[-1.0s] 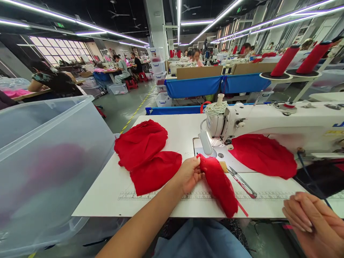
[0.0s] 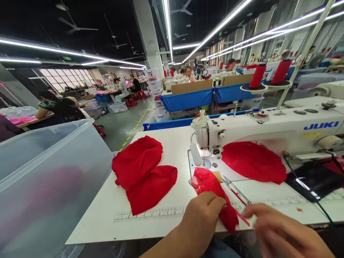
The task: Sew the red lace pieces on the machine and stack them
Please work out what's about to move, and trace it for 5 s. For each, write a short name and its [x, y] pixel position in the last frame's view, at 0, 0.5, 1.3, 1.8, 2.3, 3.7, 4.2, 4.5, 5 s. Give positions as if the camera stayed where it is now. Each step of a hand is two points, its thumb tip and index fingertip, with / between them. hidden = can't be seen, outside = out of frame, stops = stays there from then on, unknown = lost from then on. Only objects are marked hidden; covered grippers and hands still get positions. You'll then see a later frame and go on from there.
red lace fabric piece: [214, 193] [214, 193] [214, 193] [214, 193] [214, 193] [205, 227] [212, 225] [208, 224] [209, 220]
red-handled thread snips: [236, 191] [244, 185] [219, 199] [248, 199] [256, 197] [266, 200] stops
left hand: [223, 202]/[228, 207] [208, 190]/[217, 204] [198, 189]/[202, 201] [176, 232]/outside [180, 205]/[181, 213] [210, 193]/[207, 198] [218, 223]/[210, 216] [208, 207]/[197, 208] [200, 202]/[202, 197]
right hand: [256, 224]/[249, 224] [243, 190]/[243, 193] [223, 203]/[214, 195] [248, 208]/[241, 194] [246, 198]/[240, 190] [216, 214]/[207, 207] [220, 205]/[219, 202] [212, 213]/[219, 212] [215, 212]/[216, 204]

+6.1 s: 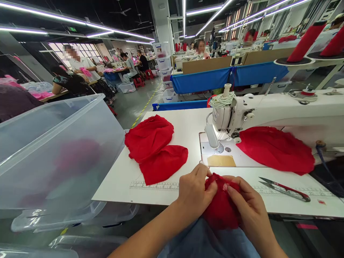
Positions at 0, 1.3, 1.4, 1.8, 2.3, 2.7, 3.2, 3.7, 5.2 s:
red lace fabric piece: [221, 203] [214, 199] [216, 199] [215, 201] [212, 201] [214, 197] [218, 191] [223, 179] [225, 174]
left hand: [208, 179]/[211, 178] [206, 173]/[210, 175] [207, 174]/[211, 176] [206, 175]/[210, 178] [212, 175]/[209, 176] [217, 167]/[215, 172] [213, 161]/[212, 163] [214, 147]/[214, 149] [223, 163]/[218, 153]
right hand: [224, 183]/[224, 187] [221, 181]/[222, 191] [225, 177]/[226, 180] [215, 179]/[222, 183] [214, 171]/[215, 176] [216, 167]/[216, 173] [222, 162]/[220, 164] [224, 150]/[218, 153] [225, 145]/[219, 147]

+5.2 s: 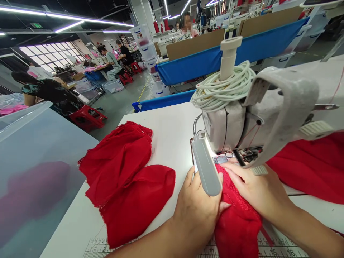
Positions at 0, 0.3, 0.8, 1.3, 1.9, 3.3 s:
left hand: [233, 203]/[221, 178] [229, 200]/[221, 175] [226, 198]/[221, 176] [227, 199]/[220, 175] [227, 200]/[220, 174] [235, 213]/[222, 173]

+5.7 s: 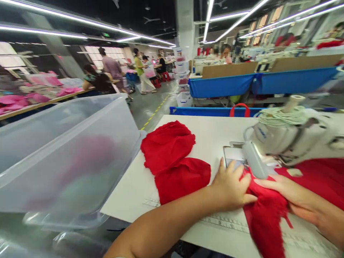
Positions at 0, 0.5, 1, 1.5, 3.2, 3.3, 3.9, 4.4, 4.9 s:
red lace fabric piece: [266, 210] [274, 216] [277, 212] [276, 209] [276, 207] stops
left hand: [259, 201]/[248, 177] [269, 210]/[255, 181] [271, 212]/[255, 179] [275, 214]/[255, 179] [273, 210]/[256, 177] [272, 209]/[256, 177] [272, 213]/[255, 178] [276, 214]/[255, 178] [275, 211]/[256, 177]
right hand: [255, 172]/[250, 178] [262, 177]/[260, 168] [266, 179]/[253, 177] [266, 179]/[252, 176] [265, 174]/[256, 174] [264, 175]/[256, 174] [263, 175]/[256, 173] [265, 174]/[256, 174] [263, 173]/[269, 182]

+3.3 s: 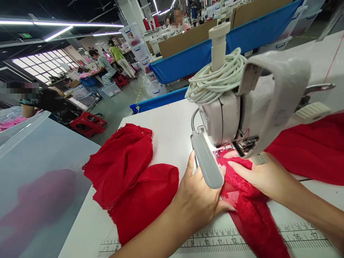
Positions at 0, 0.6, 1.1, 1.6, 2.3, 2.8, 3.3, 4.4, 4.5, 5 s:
red lace fabric piece: [250, 204] [250, 204] [251, 204] [251, 206] [250, 209] [245, 211] [242, 212] [241, 202] stops
left hand: [244, 213]/[224, 169] [244, 220]/[224, 170] [247, 226]/[223, 171] [244, 225]/[223, 170] [241, 208]/[224, 167] [233, 199]/[220, 175] [237, 209]/[219, 176] [232, 208]/[221, 172] stops
right hand: [234, 161]/[226, 161] [233, 161]/[226, 160] [233, 162]/[225, 162] [231, 160]/[240, 170] [226, 170]/[220, 162] [220, 174]/[218, 171] [221, 181]/[217, 168] [240, 170]/[225, 170] [240, 170]/[226, 172] [240, 170]/[229, 177]

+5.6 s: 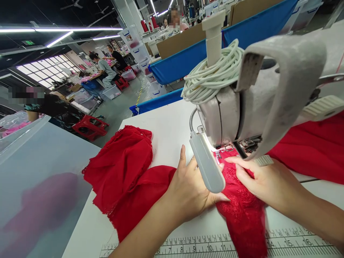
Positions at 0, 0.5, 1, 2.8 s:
red lace fabric piece: [242, 203] [243, 201] [240, 204] [228, 173]
left hand: [233, 205]/[222, 167] [238, 209]/[221, 171] [245, 229]/[221, 179] unknown
right hand: [242, 166]/[235, 174] [240, 162]/[239, 165] [241, 203]/[232, 168] [252, 191]/[240, 158]

